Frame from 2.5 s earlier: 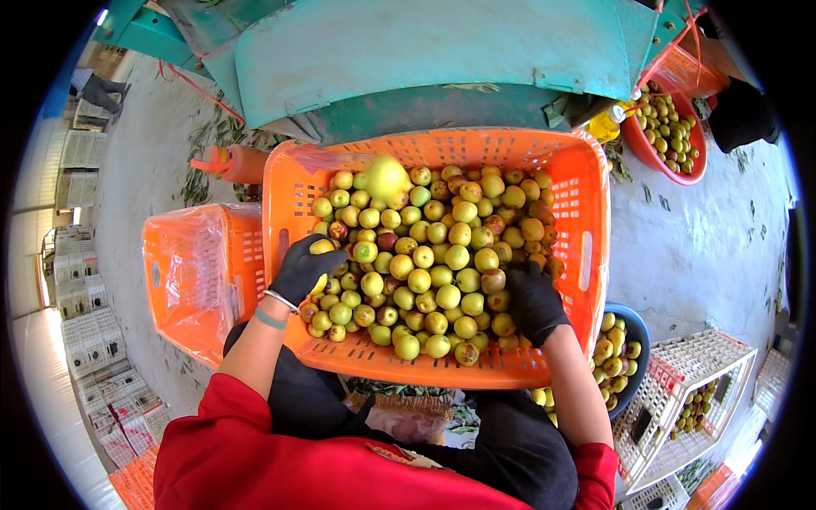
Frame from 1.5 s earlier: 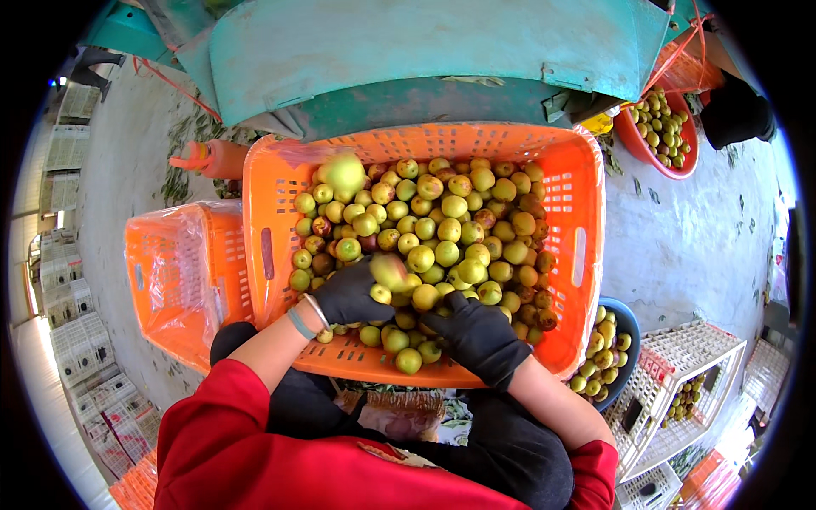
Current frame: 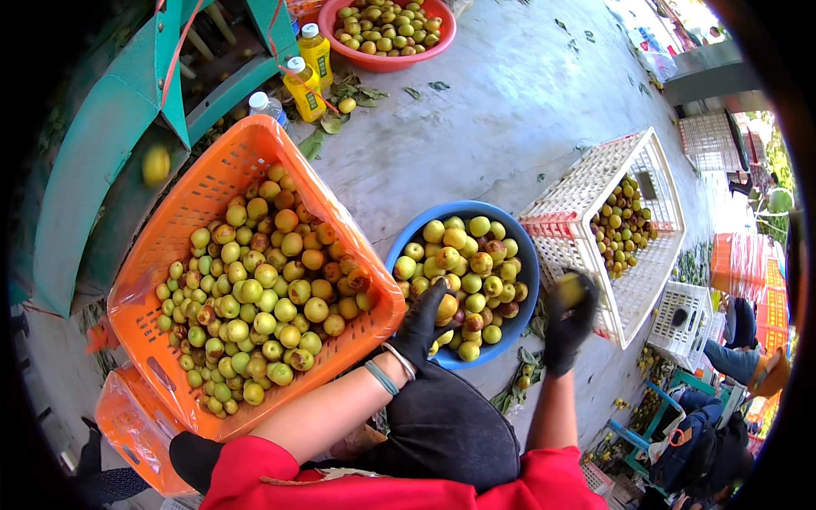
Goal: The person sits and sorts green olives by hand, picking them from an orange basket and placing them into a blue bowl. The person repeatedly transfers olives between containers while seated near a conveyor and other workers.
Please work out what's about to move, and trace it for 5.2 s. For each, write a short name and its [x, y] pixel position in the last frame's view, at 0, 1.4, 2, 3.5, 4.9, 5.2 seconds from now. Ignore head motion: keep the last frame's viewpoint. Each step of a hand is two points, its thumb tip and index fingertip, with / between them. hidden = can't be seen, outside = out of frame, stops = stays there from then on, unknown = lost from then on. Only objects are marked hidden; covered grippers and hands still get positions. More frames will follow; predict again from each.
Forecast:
orange plastic crate full of olives: [252, 280] [252, 280] [252, 280] [252, 280] [235, 295] [233, 294]
blue bowl of olives: [462, 283] [467, 290] [463, 289] [455, 418] stops
reddish-brown olive: hidden hidden hidden hidden [215, 365] [696, 398]
left hand: [443, 287]/[453, 289] [338, 368]/[327, 339] [326, 354]/[325, 341] [144, 378]/[168, 384] [230, 379]/[223, 349] [542, 463]/[568, 362]
right hand: [554, 296]/[580, 279] [494, 289]/[516, 272] [492, 297]/[507, 282] [491, 257]/[506, 237] [340, 201]/[369, 207] [341, 202]/[370, 208]

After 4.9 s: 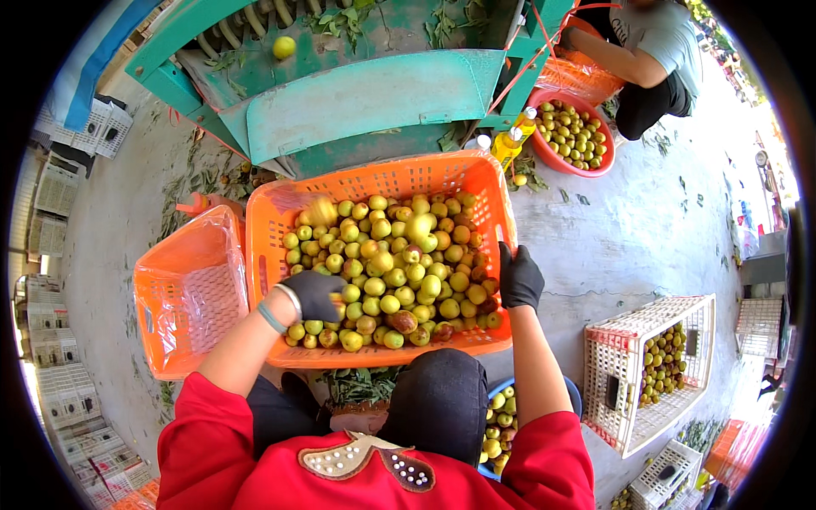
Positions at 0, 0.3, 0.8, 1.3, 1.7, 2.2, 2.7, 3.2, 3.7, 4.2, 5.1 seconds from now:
reddish-brown olive: [337, 300] [691, 402] hidden hidden hidden hidden hidden hidden hidden hidden hidden
left hand: [345, 316]/[350, 292] [594, 443]/[631, 368] [325, 348]/[299, 303] [351, 321]/[324, 283] [361, 275]/[360, 232] [321, 252]/[300, 216] [350, 285]/[334, 262] [335, 358]/[309, 305] [351, 345]/[337, 291] [259, 268]/[247, 263] [263, 282]/[244, 269]
right hand: [504, 246]/[515, 261] [504, 247]/[515, 262] [496, 266]/[513, 248] [429, 310]/[471, 257] [421, 279]/[440, 229] [442, 222]/[463, 195] [424, 281]/[437, 242] [442, 344]/[446, 299] [437, 322]/[446, 282] [539, 274]/[535, 270] [546, 260]/[539, 254]

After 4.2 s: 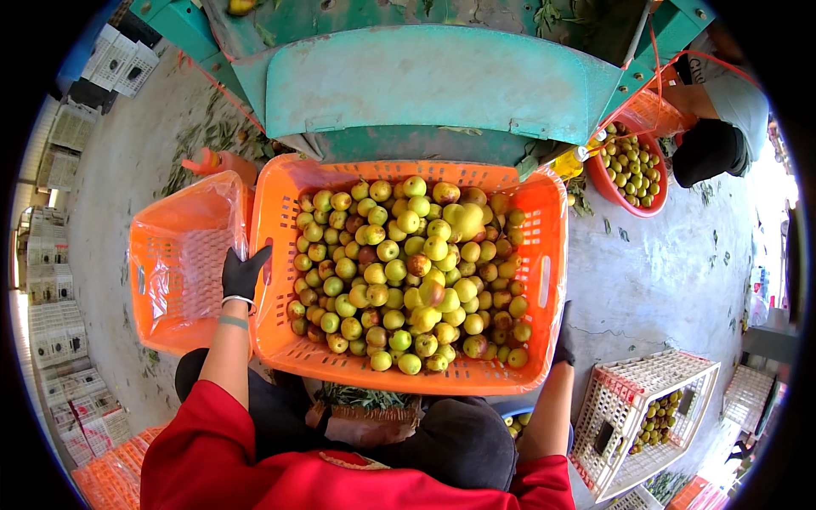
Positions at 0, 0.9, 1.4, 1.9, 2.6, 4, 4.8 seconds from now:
left hand: [262, 249]/[249, 239] [265, 265]/[246, 247] [420, 335]/[431, 314] [449, 374]/[447, 316] [399, 359]/[406, 343] [353, 324]/[349, 316] [266, 257]/[257, 243]
right hand: [566, 306]/[562, 299] [579, 298]/[572, 286] [539, 298]/[565, 281] [463, 363]/[475, 322] [517, 324]/[527, 291] [503, 304]/[515, 281] [567, 303]/[558, 296]

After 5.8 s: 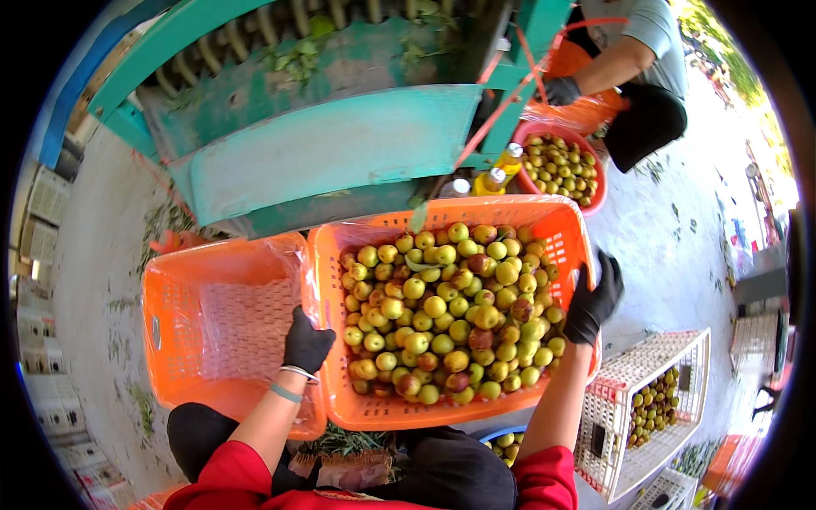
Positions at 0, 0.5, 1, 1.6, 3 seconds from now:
orange plastic crate full of olives: [451, 312] [444, 317] [462, 318] [453, 334] [453, 334]
empty plastic-lined orange crate: [235, 331] [232, 315] stops
blue bowl of olives: [507, 449] [507, 449] [393, 502] [405, 484] [533, 480]
large green leaf: [425, 266] [533, 276] hidden hidden hidden
left hand: [327, 332]/[308, 311] [348, 320]/[324, 284] [350, 317]/[324, 269] [375, 469]/[377, 429] [443, 443]/[443, 446]
right hand: [586, 271]/[603, 252] [520, 298]/[524, 284] [473, 503]/[499, 509] outside [632, 463]/[655, 454]

